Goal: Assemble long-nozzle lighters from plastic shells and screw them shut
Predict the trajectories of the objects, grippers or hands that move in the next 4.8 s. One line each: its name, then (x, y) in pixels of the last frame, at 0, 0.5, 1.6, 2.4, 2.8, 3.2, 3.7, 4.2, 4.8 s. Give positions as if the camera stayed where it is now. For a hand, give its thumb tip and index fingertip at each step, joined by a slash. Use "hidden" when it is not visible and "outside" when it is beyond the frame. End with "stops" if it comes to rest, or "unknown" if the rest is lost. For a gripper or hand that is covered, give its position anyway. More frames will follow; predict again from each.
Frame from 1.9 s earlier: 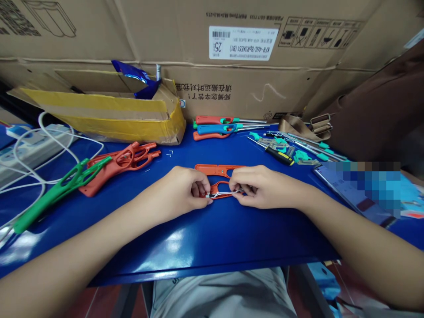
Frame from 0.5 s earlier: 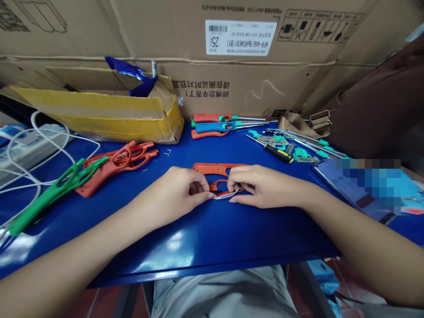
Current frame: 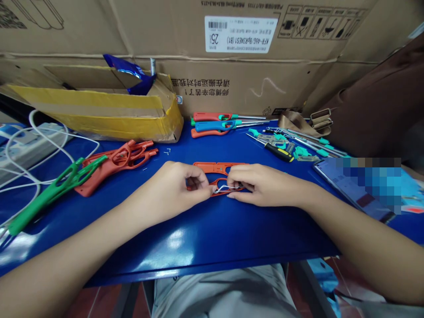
teal plastic trigger: hidden hidden hidden hidden hidden hidden hidden (248, 146) (232, 182)
left hand: (214, 187)/(207, 197) (212, 188)/(207, 198) (216, 185)/(217, 183) (217, 191)/(223, 183) (219, 192)/(221, 185) (214, 194)/(223, 180) (217, 189)/(224, 180) (221, 179)/(226, 176) (216, 185)/(220, 184)
right hand: (233, 195)/(234, 194) (232, 193)/(233, 195) (227, 183)/(219, 183) (232, 183)/(224, 184) (232, 186)/(220, 186) (284, 141)/(276, 137) (293, 148)/(282, 147) (253, 149)/(255, 151) (244, 182)/(244, 187)

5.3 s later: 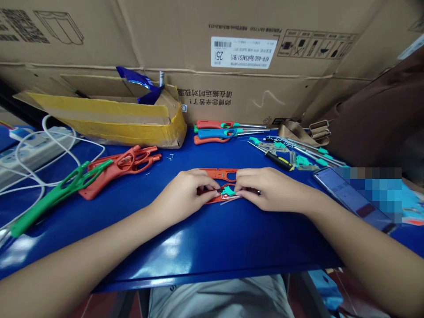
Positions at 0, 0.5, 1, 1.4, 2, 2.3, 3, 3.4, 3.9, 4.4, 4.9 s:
teal plastic trigger: (229, 191) (228, 191) (228, 192) (228, 192) (227, 193) (228, 199) (227, 205) (227, 203) (226, 192) (226, 191) (227, 194)
left hand: (216, 192)/(220, 192) (219, 194)/(221, 193) (219, 195)/(222, 194) (218, 195)/(221, 194) (217, 197)/(222, 190) (225, 196)/(224, 194) (222, 204)/(226, 200) (223, 202)/(228, 196) (216, 195)/(223, 182) (219, 198)/(222, 199) (220, 200)/(223, 203)
right hand: (240, 193)/(239, 198) (239, 193)/(241, 199) (240, 193)/(244, 200) (240, 195)/(239, 202) (239, 195)/(239, 201) (237, 198)/(238, 206) (234, 209)/(229, 195) (236, 207)/(228, 197) (237, 194)/(226, 182) (235, 201)/(232, 202) (243, 200)/(231, 194)

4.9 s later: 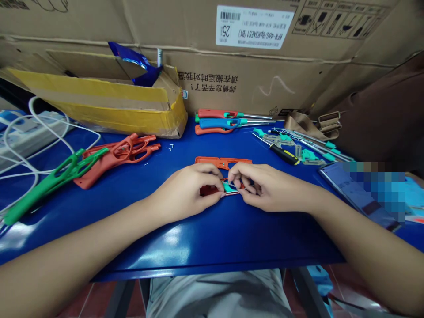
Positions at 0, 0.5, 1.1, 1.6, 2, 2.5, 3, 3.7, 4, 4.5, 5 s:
left hand: (222, 193)/(225, 197) (223, 195)/(225, 197) (225, 193)/(225, 196) (225, 193)/(224, 196) (225, 192)/(226, 197) (225, 191)/(226, 195) (226, 192)/(223, 192) (221, 191)/(222, 189) (223, 193)/(222, 191) (221, 185)/(224, 184) (215, 195)/(226, 182)
right hand: (245, 194)/(233, 187) (246, 194)/(238, 192) (239, 195)/(237, 194) (239, 195)/(237, 194) (239, 194)/(237, 193) (239, 192)/(236, 192) (238, 192)/(235, 190) (241, 189)/(237, 192) (241, 188)/(237, 191) (236, 188)/(236, 189) (272, 141)/(271, 137)

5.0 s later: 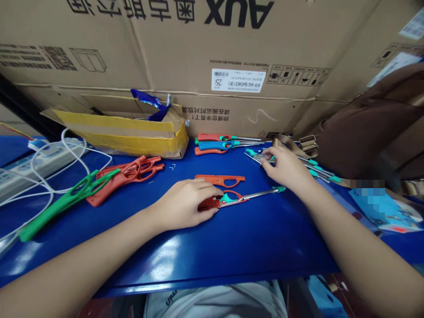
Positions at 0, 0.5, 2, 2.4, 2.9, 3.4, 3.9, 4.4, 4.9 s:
left hand: (213, 209)/(222, 198) (217, 211)/(225, 198) (222, 195)/(228, 191) (224, 202)/(232, 198) (226, 199)/(230, 196) (227, 202)/(230, 196) (227, 204)/(232, 196) (228, 205)/(232, 197) (225, 202)/(231, 195)
right hand: (262, 160)/(261, 157) (266, 161)/(266, 163) (231, 187)/(226, 190) (234, 192)/(235, 194) (237, 190)/(233, 192) (237, 193)/(233, 193) (239, 198)/(236, 195) (236, 204)/(232, 198) (237, 193)/(235, 193)

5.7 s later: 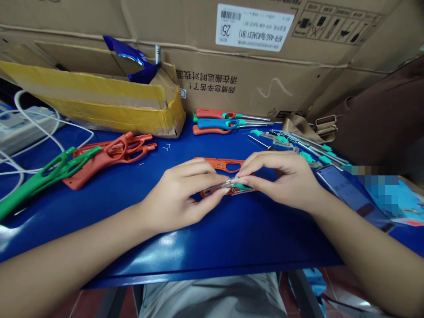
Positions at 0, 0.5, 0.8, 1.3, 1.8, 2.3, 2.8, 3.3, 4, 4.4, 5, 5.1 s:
small clear gas tank with valve: (223, 185) (229, 176) (230, 177) (227, 179) (226, 179) (229, 181) (228, 178) (227, 182) (223, 196) (223, 199) (224, 202) (225, 198)
left hand: (226, 191)/(235, 188) (230, 183)/(234, 179) (231, 184)/(236, 180) (230, 187)/(238, 179) (227, 188)/(236, 181) (229, 189)/(236, 182) (229, 188)/(241, 177) (229, 189)/(238, 182) (235, 206)/(231, 208) (235, 209)/(229, 214) (235, 212)/(228, 219) (236, 208)/(227, 217)
right hand: (239, 180)/(239, 184) (245, 170)/(244, 172) (244, 176)/(242, 178) (241, 182)/(240, 177) (240, 184)/(243, 183) (238, 189)/(244, 187) (233, 191)/(245, 184) (235, 188)/(240, 193) (234, 206)/(238, 202) (235, 206)/(238, 207) (230, 206)/(236, 209) (232, 199)/(236, 203)

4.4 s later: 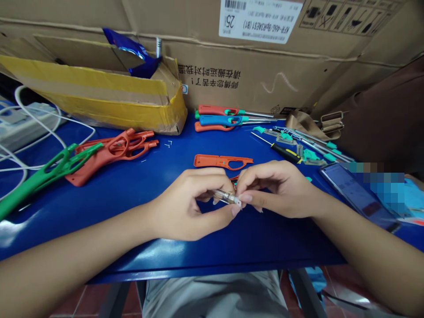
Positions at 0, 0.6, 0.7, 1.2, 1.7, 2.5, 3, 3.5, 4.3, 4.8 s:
small clear gas tank with valve: (227, 197) (227, 199) (228, 196) (225, 183) (233, 183) (228, 177) (236, 179) (236, 184) (227, 181) (235, 185)
left hand: (239, 207)/(232, 212) (239, 210)/(232, 216) (240, 206)/(231, 215) (238, 192)/(232, 195) (236, 181)/(235, 193) (240, 173)/(233, 193) (241, 187)/(246, 185) (240, 195)/(247, 182) (234, 179)/(237, 182) (237, 187)/(244, 183)
right hand: (238, 204)/(241, 204) (234, 204)/(239, 207) (236, 196)/(240, 201) (234, 191)/(241, 192) (240, 180)/(239, 182) (234, 177)/(234, 172) (240, 184)/(238, 174) (242, 190)/(238, 174) (242, 186)/(232, 177) (243, 188)/(238, 179)

